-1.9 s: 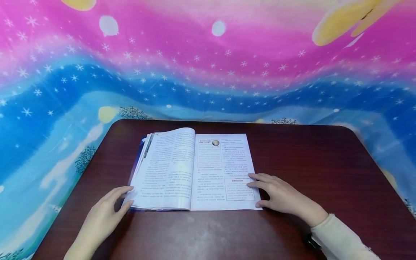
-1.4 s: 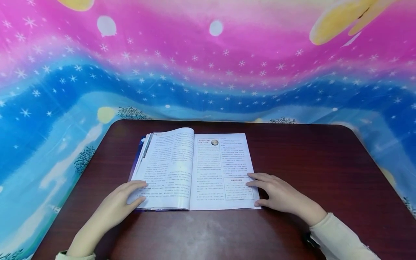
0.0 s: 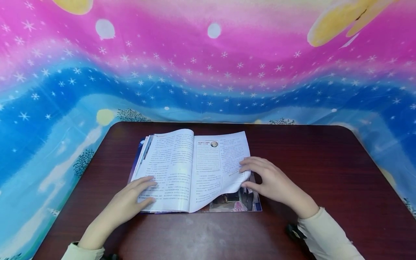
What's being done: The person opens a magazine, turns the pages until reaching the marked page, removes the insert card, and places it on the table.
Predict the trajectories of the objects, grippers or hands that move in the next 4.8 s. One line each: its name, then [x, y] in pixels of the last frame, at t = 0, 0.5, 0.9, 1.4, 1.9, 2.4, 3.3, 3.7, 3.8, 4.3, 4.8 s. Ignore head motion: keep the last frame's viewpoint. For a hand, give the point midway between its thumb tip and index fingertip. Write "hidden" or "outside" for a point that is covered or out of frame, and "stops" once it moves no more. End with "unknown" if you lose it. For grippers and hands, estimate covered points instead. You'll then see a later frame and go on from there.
left hand: [158, 192] [191, 185] [216, 183] [214, 179] [194, 172] [168, 172] [142, 186] [136, 190] [135, 190] [142, 193] [150, 194]
right hand: [243, 180] [232, 175] [222, 174] [221, 170] [230, 169] [239, 179] [248, 193] [252, 197] stops

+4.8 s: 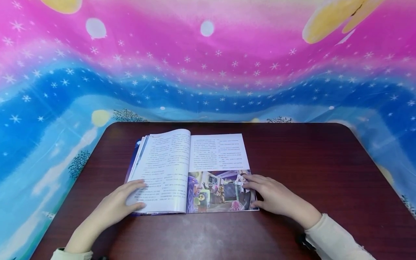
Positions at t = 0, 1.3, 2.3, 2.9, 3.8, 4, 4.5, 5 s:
left hand: [147, 196] [147, 198] [180, 188] [214, 184] [210, 177] [202, 175] [173, 172] [151, 178]

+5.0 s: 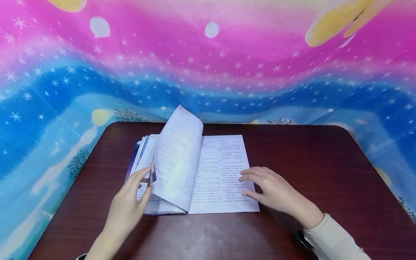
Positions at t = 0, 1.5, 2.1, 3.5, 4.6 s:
left hand: [153, 178] [135, 199] [145, 200] [145, 201] [189, 189]

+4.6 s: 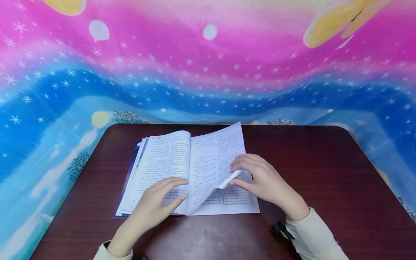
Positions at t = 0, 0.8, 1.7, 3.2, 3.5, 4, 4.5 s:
left hand: [189, 191] [220, 186] [210, 181] [155, 186] [145, 189] [135, 192] [132, 196]
right hand: [233, 180] [226, 178] [226, 173] [244, 192] [246, 194] [251, 196] [251, 198]

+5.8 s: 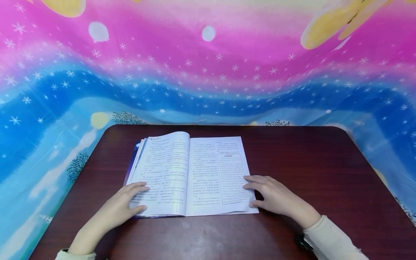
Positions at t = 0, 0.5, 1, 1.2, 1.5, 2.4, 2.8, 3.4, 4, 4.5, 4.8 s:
left hand: [149, 198] [149, 198] [148, 198] [149, 195] [159, 188] [211, 184] [213, 182] [203, 178] [180, 175] [163, 176] [155, 177]
right hand: [249, 198] [247, 195] [244, 187] [242, 185] [238, 181] [222, 176] [218, 175] [215, 172] [224, 179] [232, 183] [234, 186]

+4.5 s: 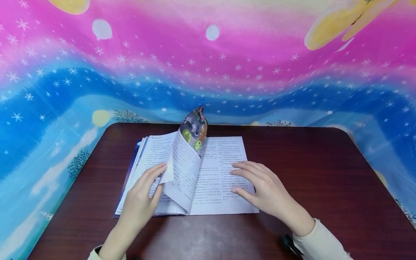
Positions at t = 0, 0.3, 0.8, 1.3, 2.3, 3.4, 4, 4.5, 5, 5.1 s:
left hand: [165, 175] [157, 176] [145, 181] [136, 188] [136, 198] [147, 199] stops
right hand: [233, 183] [236, 185] [244, 189] [249, 193] [251, 198] [252, 198] [250, 197] [248, 191] [244, 184] [243, 183]

